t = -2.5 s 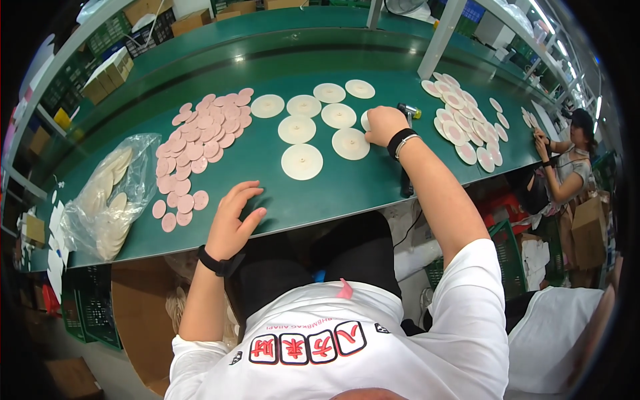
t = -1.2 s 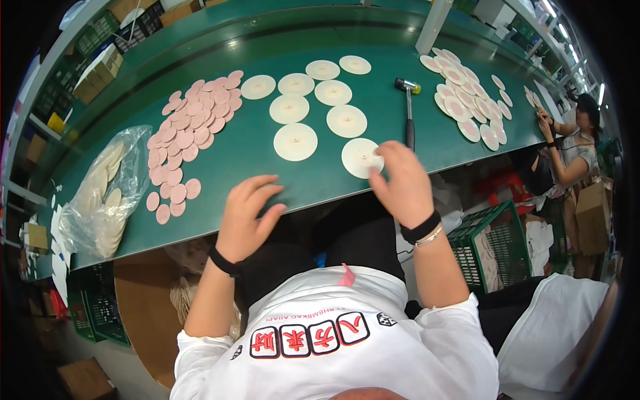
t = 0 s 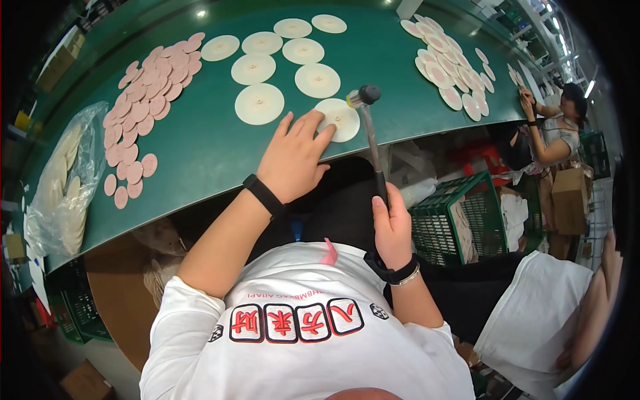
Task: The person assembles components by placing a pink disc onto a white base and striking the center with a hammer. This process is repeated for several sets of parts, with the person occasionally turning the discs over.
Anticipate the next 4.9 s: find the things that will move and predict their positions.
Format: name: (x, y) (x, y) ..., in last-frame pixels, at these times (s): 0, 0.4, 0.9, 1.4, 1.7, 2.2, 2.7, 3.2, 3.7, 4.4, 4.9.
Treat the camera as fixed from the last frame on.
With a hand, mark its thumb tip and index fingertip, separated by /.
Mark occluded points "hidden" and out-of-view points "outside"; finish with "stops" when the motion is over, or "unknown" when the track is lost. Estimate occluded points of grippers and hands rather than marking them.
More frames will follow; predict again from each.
mallet with black and yellow head: (374, 148) (379, 139) (372, 137) (359, 137) (375, 133) (350, 136) (359, 143) (396, 136) (364, 146) (384, 153) (368, 158)
left hand: (325, 163)/(332, 127) (323, 163)/(332, 128) (323, 163)/(333, 128) (324, 163)/(335, 126) (336, 169)/(338, 128) (321, 164)/(319, 133) (322, 165)/(324, 132) (320, 164)/(315, 125) (332, 183)/(328, 143) (328, 169)/(324, 128) (333, 167)/(324, 128)
right hand: (377, 198)/(380, 183) (382, 200)/(388, 182) (379, 197)/(387, 181) (372, 187)/(378, 171) (379, 184)/(381, 169) (371, 184)/(375, 167) (373, 188)/(379, 173) (390, 192)/(393, 174) (377, 188)/(383, 174) (382, 197)/(388, 181) (379, 197)/(382, 182)

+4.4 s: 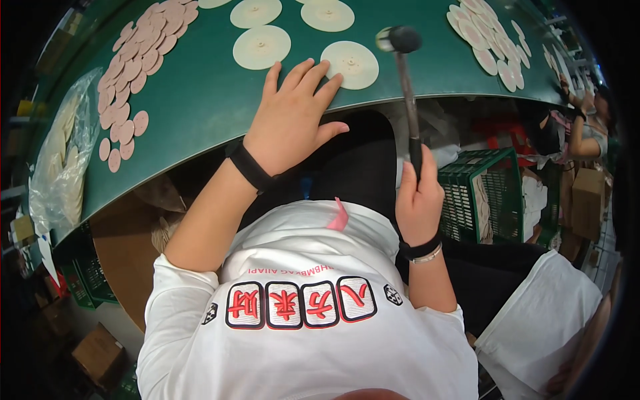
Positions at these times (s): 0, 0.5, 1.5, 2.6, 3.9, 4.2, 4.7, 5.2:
mallet with black and yellow head: (409, 102) (386, 103) (406, 112) (445, 93) (439, 64) (396, 45) (365, 116) (352, 110)
white disc with pink center: (349, 65) (349, 74) (345, 69) (353, 85) (348, 111) (305, 91) stops
left hand: (341, 122)/(337, 75) (346, 119)/(337, 74) (340, 114)/(338, 75) (343, 102)/(342, 82) (339, 116)/(340, 100) (277, 99)/(288, 87) (302, 127)/(299, 105) (302, 130)/(301, 104)
right hand: (402, 158)/(410, 140) (399, 158)/(403, 141) (401, 179)/(404, 163) (401, 161)/(405, 160) (382, 123)/(394, 120) (371, 117)/(377, 107) (387, 183)/(386, 163) (382, 176)/(385, 155)

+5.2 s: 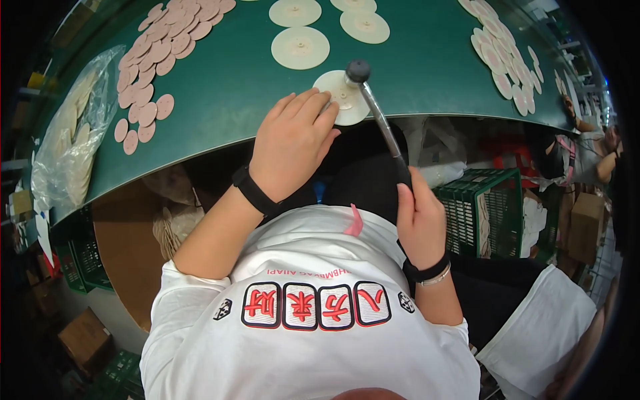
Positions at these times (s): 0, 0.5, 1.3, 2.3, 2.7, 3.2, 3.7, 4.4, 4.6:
mallet with black and yellow head: (381, 122) (401, 110) (385, 106) (421, 109) (398, 119) (418, 124) (404, 116) (451, 89) (445, 91)
white disc with pink center: (342, 97) (343, 97) (351, 91) (355, 83) (355, 83) (360, 86) (356, 97) (371, 143) (369, 144)
left hand: (331, 135)/(334, 110) (329, 134)/(336, 108) (336, 137)/(337, 100) (342, 138)/(341, 97) (346, 144)/(345, 102) (345, 140)/(347, 98) (348, 127)/(356, 98) (352, 125)/(360, 131) (369, 145)/(367, 132)
right hand: (403, 188)/(407, 168) (401, 182)/(406, 164) (404, 174)/(406, 161) (418, 176)/(420, 159) (407, 173)/(413, 161) (414, 185)/(419, 172) (408, 181)/(408, 174) (399, 151)/(412, 150) (396, 151)/(409, 150)

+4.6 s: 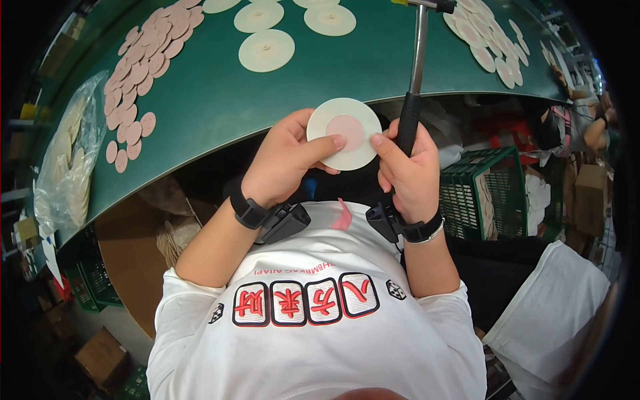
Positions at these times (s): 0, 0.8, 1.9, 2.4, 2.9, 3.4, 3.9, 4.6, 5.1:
mallet with black and yellow head: (416, 68) (510, 62) (441, 33) (425, 27) (425, 28) (428, 30) (433, 30) (448, 44) (389, 103)
white disc with pink center: (344, 133) (452, 46) hidden hidden hidden hidden hidden hidden hidden
white disc with pink center: (221, 3) (221, 3) (221, 3) (224, 5) (229, 2) outside (352, 58) (345, 68) (337, 65)
left hand: (342, 134)/(342, 121) (219, 98)/(224, 83) (223, 30)/(215, 19) (215, 17)/(219, 2) (219, 11)/outside (246, 14)/outside (337, 84)/(356, 63) (335, 98)/(338, 89) (326, 129)/(327, 85)
right hand: (373, 137)/(387, 133) (457, 66)/(464, 74) (421, 64)/(418, 73) (404, 62)/(405, 69) (403, 61)/(403, 68) (406, 61)/(406, 69) (408, 59)/(408, 67) (439, 71)/(424, 78) (400, 167)/(404, 154)

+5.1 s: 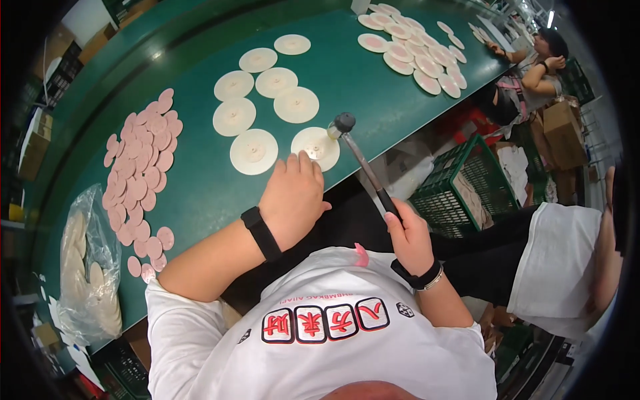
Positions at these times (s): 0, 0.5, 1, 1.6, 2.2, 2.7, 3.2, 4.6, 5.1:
mallet with black and yellow head: (364, 165) (362, 160) (342, 162) (354, 161) (362, 151) (353, 166) (375, 149) (369, 164) (373, 170)
white disc with pink center: (315, 149) (317, 150) (315, 147) (313, 144) (314, 145) (312, 146) (320, 146) (328, 151) (328, 153)
left hand: (320, 204)/(310, 167) (313, 204)/(310, 165) (328, 212)/(323, 177) (309, 199)/(305, 159) (313, 191)/(307, 155) (317, 198)/(308, 165) (316, 191)/(306, 159) (327, 208)/(321, 177) (318, 204)/(319, 167)
right hand: (389, 215)/(388, 202) (384, 213)/(387, 192) (377, 205)/(377, 186) (381, 214)/(385, 194) (386, 206)/(389, 188) (382, 214)/(387, 195) (391, 208)/(394, 188) (391, 215)/(396, 197) (395, 216)/(400, 198)

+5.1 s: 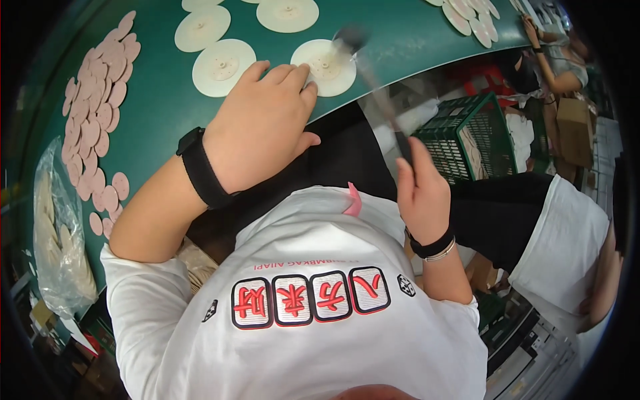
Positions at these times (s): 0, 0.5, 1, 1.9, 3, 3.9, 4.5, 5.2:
mallet with black and yellow head: (380, 98) (383, 91) (425, 35) (433, 35) (373, 52) (338, 106) (336, 96) (370, 77)
white disc with pink center: (323, 68) (319, 92) (338, 83) (351, 99) hidden hidden hidden hidden
white disc with pink center: (224, 68) (224, 68) (224, 68) (224, 68) (226, 66) (274, 88) (276, 85) (272, 79)
left hand: (304, 134)/(309, 87) (306, 137)/(312, 100) (323, 58)/(330, 77) (345, 98)/(350, 95) (253, 130)/(230, 99) (279, 159)/(274, 111) (278, 163)/(277, 115) (268, 145)/(267, 88)
right hand: (401, 160)/(410, 139) (402, 162)/(404, 146) (388, 107)/(396, 101) (385, 106)/(397, 99) (386, 118)/(375, 116) (383, 171)/(384, 140) (371, 165)/(374, 137) (379, 159)/(382, 134)

